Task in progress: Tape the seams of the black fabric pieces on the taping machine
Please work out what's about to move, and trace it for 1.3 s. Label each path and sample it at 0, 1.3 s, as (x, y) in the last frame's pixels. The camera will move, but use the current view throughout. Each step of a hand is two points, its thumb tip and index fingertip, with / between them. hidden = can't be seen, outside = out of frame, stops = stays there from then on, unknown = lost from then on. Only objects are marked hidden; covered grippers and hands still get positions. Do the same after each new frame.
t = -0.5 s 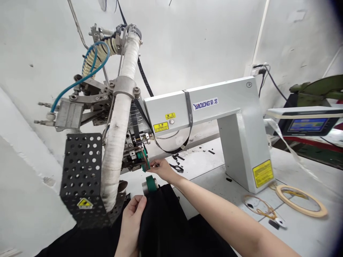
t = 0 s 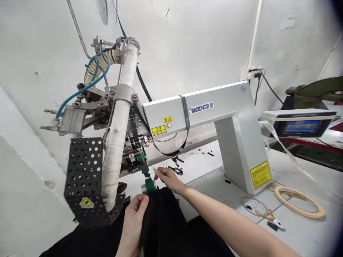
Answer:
small metal thread snips: (159, 171) (169, 174)
black fabric piece: (162, 221) (154, 211)
left hand: (148, 196)/(148, 202) (140, 187)/(139, 189)
right hand: (155, 172)/(155, 179) (160, 177)/(163, 180)

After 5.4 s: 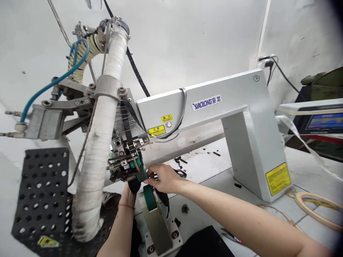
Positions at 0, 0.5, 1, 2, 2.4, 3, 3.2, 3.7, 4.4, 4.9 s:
small metal thread snips: (154, 176) (157, 178) (179, 233) outside outside outside outside outside outside outside
black fabric piece: (147, 189) (148, 190) (154, 216) outside outside outside outside outside outside outside
right hand: (146, 181)/(147, 178) (153, 184)/(153, 181) (174, 243)/(165, 228) outside outside outside outside outside outside outside

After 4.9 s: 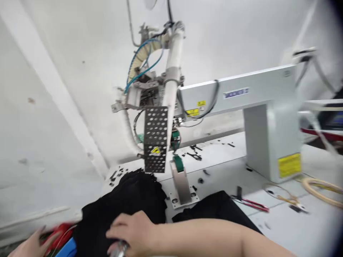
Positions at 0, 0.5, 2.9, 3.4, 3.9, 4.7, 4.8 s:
small metal thread snips: (120, 248) (196, 159) (203, 143) (203, 143) (204, 148) (188, 151) (189, 151)
black fabric piece: (217, 211) (217, 211) (189, 176) (188, 175) (190, 177) (200, 195) (198, 196)
right hand: (115, 251)/(111, 236) (187, 157)/(190, 158) (193, 146)/(198, 150) (194, 144)/(198, 150) (194, 150)/(199, 156) (180, 151)/(180, 152) (179, 151)/(180, 153)

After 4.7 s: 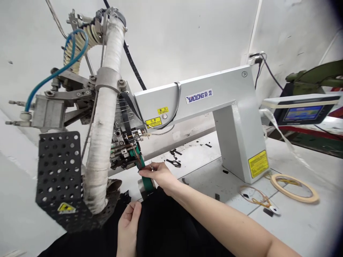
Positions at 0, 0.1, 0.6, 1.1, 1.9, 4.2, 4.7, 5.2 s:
small metal thread snips: (152, 168) (153, 169) (157, 165) (171, 202) (170, 168) (153, 142) (160, 162) (162, 193)
black fabric piece: (166, 225) (165, 225) (163, 223) (169, 233) (153, 210) (152, 169) (153, 179) (113, 228)
left hand: (141, 202)/(140, 207) (139, 204)/(139, 208) (141, 201)/(142, 205) (148, 204)/(148, 209) (134, 183)/(134, 184) unknown
right hand: (140, 171)/(143, 171) (140, 171)/(143, 171) (150, 166)/(154, 172) (164, 207)/(161, 200) (158, 168)/(160, 173) (146, 145)/(147, 147) (155, 163)/(155, 164) (155, 196)/(153, 196)

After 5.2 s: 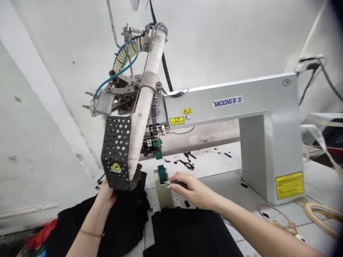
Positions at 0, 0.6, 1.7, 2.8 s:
small metal thread snips: (176, 183) (136, 224) (127, 212) outside
black fabric piece: (130, 202) outside outside (87, 245)
left hand: (120, 178)/(119, 175) (106, 245)/(111, 221) (59, 226)/(68, 215) outside
right hand: (170, 184)/(167, 185) (130, 225)/(134, 229) (117, 228)/(119, 204) outside

